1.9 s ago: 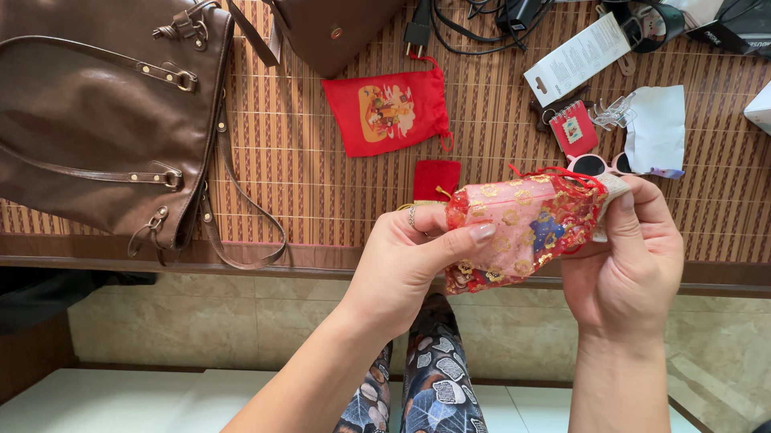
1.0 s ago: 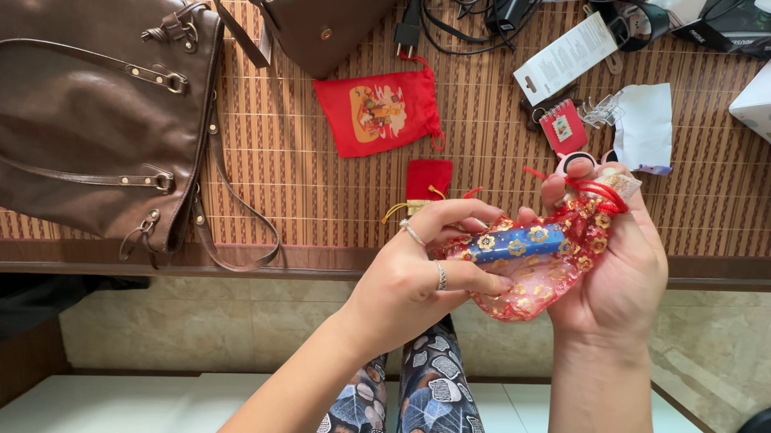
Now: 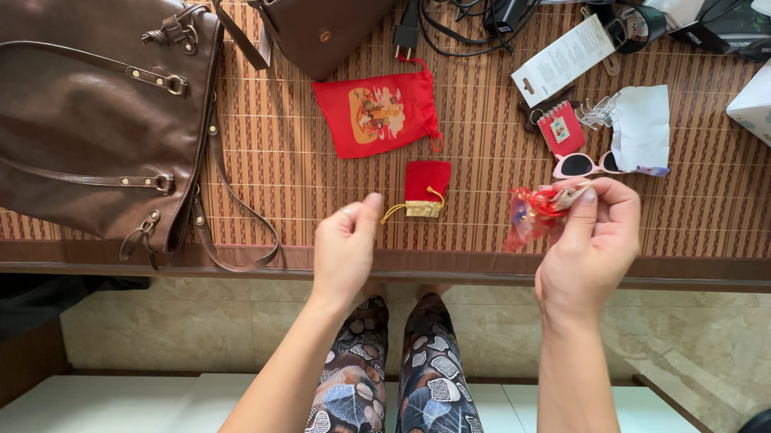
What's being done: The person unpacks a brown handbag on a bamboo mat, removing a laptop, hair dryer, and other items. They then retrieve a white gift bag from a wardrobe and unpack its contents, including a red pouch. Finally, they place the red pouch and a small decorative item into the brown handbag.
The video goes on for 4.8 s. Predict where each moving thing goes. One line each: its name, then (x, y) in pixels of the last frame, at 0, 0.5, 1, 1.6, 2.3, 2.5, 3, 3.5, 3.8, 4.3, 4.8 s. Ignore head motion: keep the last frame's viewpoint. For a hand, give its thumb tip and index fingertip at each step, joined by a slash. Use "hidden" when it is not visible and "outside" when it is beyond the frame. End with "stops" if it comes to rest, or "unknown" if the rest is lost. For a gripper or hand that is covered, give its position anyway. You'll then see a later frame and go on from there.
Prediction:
sheer red pouch with gold flowers: (540, 210) (487, 215) (472, 230) (432, 199) (375, 194) (409, 226) (440, 218) (458, 257) (472, 262) (470, 252) (464, 252)
thin red cord: hidden hidden hidden (472, 227) (515, 247) (445, 237) hidden hidden hidden hidden hidden
left hand: (375, 202)/(375, 235) (472, 239)/(455, 175) (468, 230)/(468, 230) (364, 180)/(373, 196) (303, 164)/(318, 180) (340, 178)/(355, 197) (355, 233)/(367, 253) (433, 254)/(443, 221) (464, 268)/(465, 224) (446, 241)/(455, 218) (436, 230)/(451, 218)
right hand: (590, 186)/(586, 187) (539, 206)/(532, 201) (483, 238)/(487, 213) (497, 228)/(498, 230) (538, 243)/(528, 238) (471, 227)/(425, 256) (432, 235)/(419, 224) (454, 281)/(436, 248) (480, 277)/(453, 244) (485, 266)/(458, 237) (480, 270)/(455, 243)

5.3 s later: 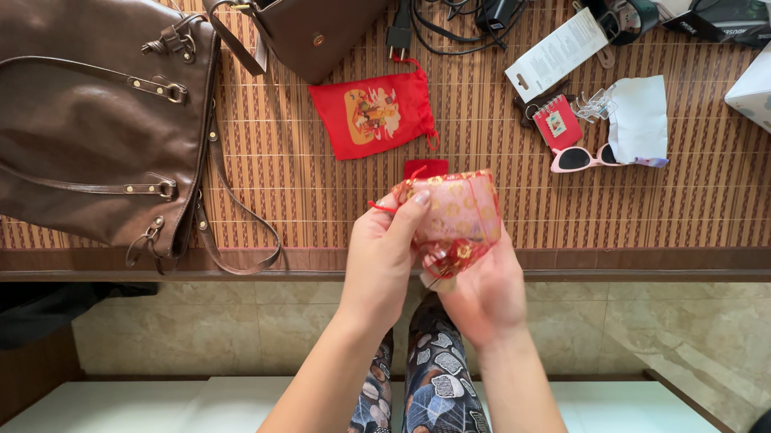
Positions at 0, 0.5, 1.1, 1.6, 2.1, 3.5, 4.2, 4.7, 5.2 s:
sheer red pouch with gold flowers: (454, 219) (466, 209) (501, 206) (485, 240) (448, 262) (462, 240) (465, 243) (459, 235) (452, 240)
small red velvet pouch with gold trim: (425, 170) (425, 170) (425, 170) (425, 170) (425, 170) (466, 186) (470, 194) (458, 186) (447, 195)
red drawstring pouch with printed picture: (372, 114) (372, 114) (335, 133) (320, 145) (354, 186) (305, 143) stops
left hand: (420, 196)/(440, 193) (452, 218)/(433, 191) (399, 130)/(383, 119) (367, 157)/(349, 153) (336, 194)/(332, 166) (433, 197)/(431, 192) (444, 214)/(439, 214) (431, 206)/(427, 199) (433, 225)/(434, 212)
right hand: (492, 215)/(450, 190) (493, 188)/(474, 175) (507, 196)/(504, 187) (487, 228)/(479, 219) (443, 258)/(448, 219) (456, 253)/(462, 217) (457, 251)/(462, 226) (454, 243)/(457, 216) (440, 240)/(447, 215)

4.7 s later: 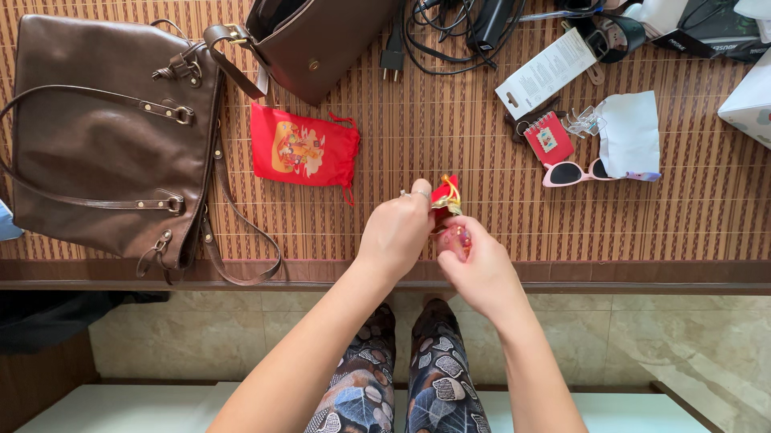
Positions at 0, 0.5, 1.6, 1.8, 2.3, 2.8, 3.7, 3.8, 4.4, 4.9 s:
sheer red pouch with gold flowers: (453, 242) (447, 247) (446, 260) (442, 258) (463, 217) (441, 216) (444, 224) (443, 223) (430, 261) (411, 276)
small red velvet pouch with gold trim: (445, 198) (433, 207) (433, 212) (426, 211) (418, 181) (427, 172) (425, 179) (425, 179) (398, 235) (388, 260)
red drawstring pouch with printed picture: (304, 148) (304, 148) (304, 148) (304, 148) (304, 148) (304, 148) (296, 183) (300, 186) (330, 191) (353, 203)
left hand: (425, 212)/(422, 206) (427, 231)/(428, 218) (423, 220)/(423, 220) (424, 221)/(422, 219) (409, 192)/(406, 192) (391, 187)/(381, 172) (283, 202)/(282, 193) (286, 207)/(283, 197) (358, 226)/(353, 223) (369, 224)/(363, 212)
right hand: (447, 250)/(451, 223) (435, 246)/(442, 221) (433, 263)/(439, 220) (436, 264)/(440, 230) (458, 205)/(456, 188) (439, 182)/(436, 180) (438, 193)/(435, 189) (438, 195)/(436, 190) (411, 246)/(409, 240) (391, 273)/(386, 240)

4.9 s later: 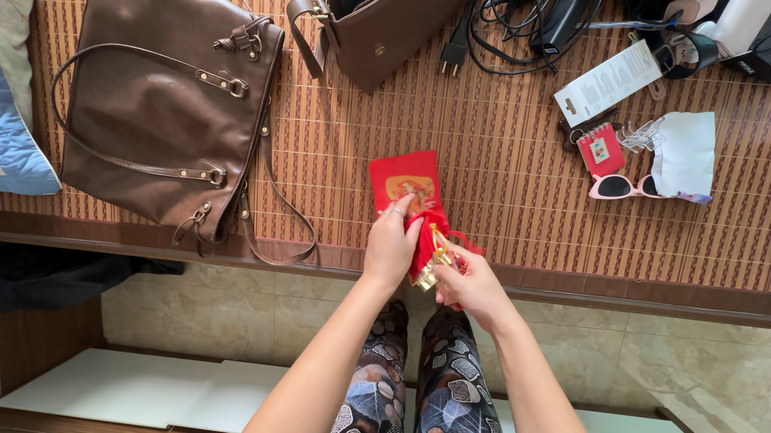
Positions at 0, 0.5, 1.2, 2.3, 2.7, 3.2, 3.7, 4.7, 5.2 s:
sheer red pouch with gold flowers: (453, 274) (462, 258) (494, 243) hidden hidden hidden hidden hidden hidden
small red velvet pouch with gold trim: (430, 255) (464, 227) hidden hidden hidden hidden hidden hidden hidden
red drawstring pouch with printed picture: (408, 192) (435, 177) (442, 193) (462, 198) (455, 194) (478, 154) (530, 190) (566, 217) (579, 218)
thin red cord: hidden hidden hidden hidden hidden (498, 137) (498, 137) (498, 137) (512, 150)
left hand: (420, 216)/(415, 203) (434, 225)/(437, 217) (444, 217)/(444, 209) (467, 243)/(471, 233) (438, 193)/(439, 190) (462, 126)/(470, 119) (408, 173)/(394, 139) (489, 270)/(502, 266) (440, 181)/(442, 171)
right hand: (434, 268)/(431, 234) (473, 228)/(465, 222) (476, 231)/(474, 232) (481, 202)/(459, 194) (473, 204)/(465, 176) (521, 134)/(517, 126) (571, 196)/(569, 187) (618, 214)/(612, 209) (623, 231)/(610, 224)

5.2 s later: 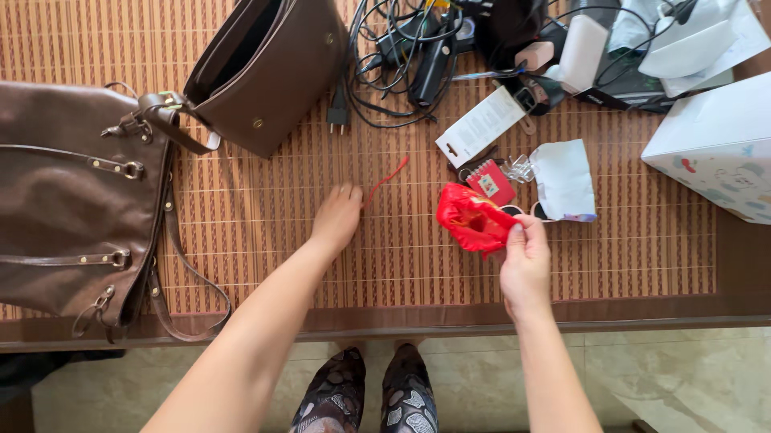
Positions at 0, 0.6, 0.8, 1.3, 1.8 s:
red drawstring pouch with printed picture: (476, 220) (460, 226) (456, 228) (466, 233) (466, 238)
thin red cord: (384, 180) (427, 238) (506, 286) (607, 227) (566, 210)
left hand: (357, 204)/(357, 193) (377, 217)/(376, 218) (395, 218)/(400, 218) (429, 192)/(442, 202) (479, 240)/(473, 238)
right hand: (516, 224)/(506, 219) (490, 231)/(485, 227) (486, 233)/(482, 225) (486, 238)/(480, 230) (483, 241)/(478, 234)

